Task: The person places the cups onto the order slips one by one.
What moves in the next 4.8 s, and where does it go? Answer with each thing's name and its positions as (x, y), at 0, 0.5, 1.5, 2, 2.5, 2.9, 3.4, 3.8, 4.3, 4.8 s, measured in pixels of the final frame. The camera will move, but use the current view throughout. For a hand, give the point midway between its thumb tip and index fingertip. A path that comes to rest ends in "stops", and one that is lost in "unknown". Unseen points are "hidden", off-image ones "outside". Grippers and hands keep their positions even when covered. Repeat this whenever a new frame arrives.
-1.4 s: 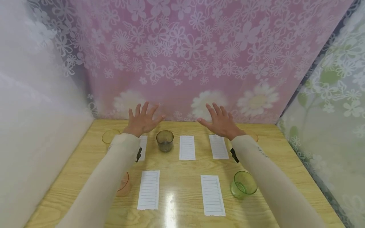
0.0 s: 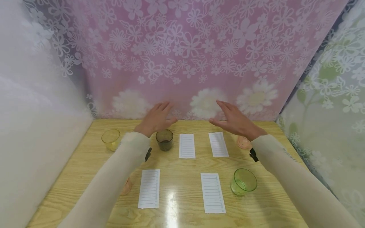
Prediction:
left hand: (180, 110) (187, 113) (202, 118) (208, 120) (211, 122) (213, 125) (215, 128) (216, 131) (217, 137) (217, 140)
right hand: (217, 110) (225, 113) (237, 116) (244, 118) (249, 119) (253, 121) (257, 123) (257, 126) (254, 129) (252, 131)

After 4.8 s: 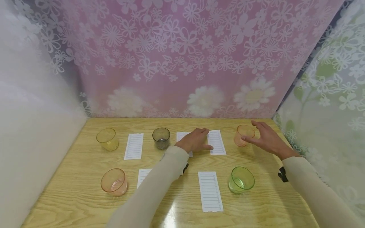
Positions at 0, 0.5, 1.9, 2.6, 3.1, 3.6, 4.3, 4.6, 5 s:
pink translucent cup: (244, 136) (244, 136) (243, 135) (240, 134) (237, 132) (234, 132) (229, 133) (228, 135) (227, 136)
white lined order slip: (216, 142) (216, 142) (217, 142) (218, 142) (220, 143) (222, 143) (225, 144) stops
right hand: (250, 129) (248, 130) (246, 130) (243, 129) (239, 128) (236, 128) (231, 130) stops

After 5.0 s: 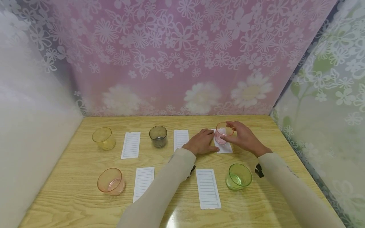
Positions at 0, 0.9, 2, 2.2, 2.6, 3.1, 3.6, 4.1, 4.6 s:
right hand: (227, 129) (231, 126) (241, 132) (243, 133) (246, 137) (248, 144) (244, 156) (242, 166) (241, 171)

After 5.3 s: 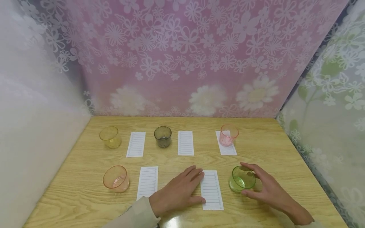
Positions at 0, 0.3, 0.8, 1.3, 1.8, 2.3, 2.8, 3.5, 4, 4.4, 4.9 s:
green translucent cup: (242, 179) (242, 179) (242, 179) (242, 178) (238, 177) (235, 179) (232, 180) (229, 181) stops
white lined order slip: (212, 190) (212, 190) (212, 190) (213, 190) (218, 190) (222, 190) stops
left hand: (208, 185) (208, 185) (208, 187) (210, 188) (214, 188) (219, 188) (221, 187) (221, 187) (221, 187) (218, 186) (210, 173)
right hand: (243, 176) (243, 176) (243, 176) (243, 175) (239, 174) (236, 175) (233, 177) (230, 177) (229, 177) (232, 171) (234, 162)

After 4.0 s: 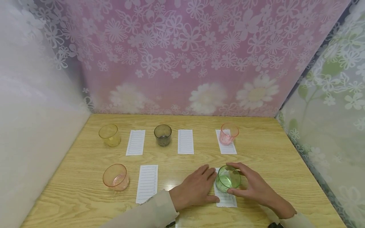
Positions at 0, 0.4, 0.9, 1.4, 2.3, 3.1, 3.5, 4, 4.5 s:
left hand: (221, 186) (219, 184) (210, 172) (199, 155) (177, 130) (170, 129) (169, 130) stops
right hand: (230, 175) (232, 170) (234, 161) (227, 150) (208, 134) (196, 133) (194, 134) (194, 137) (194, 139)

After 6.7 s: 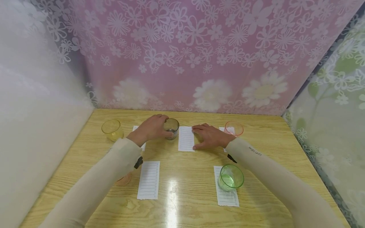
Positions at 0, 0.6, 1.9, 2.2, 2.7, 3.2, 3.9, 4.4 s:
dark gray translucent cup: (171, 129) (178, 127) (183, 130) stops
left hand: (175, 127) (182, 125) (187, 128) (187, 128) (186, 126) (174, 120) (156, 125) (147, 130)
right hand: (196, 138) (193, 138) (192, 138) (192, 138) (194, 137) (200, 128) (195, 127) (185, 135)

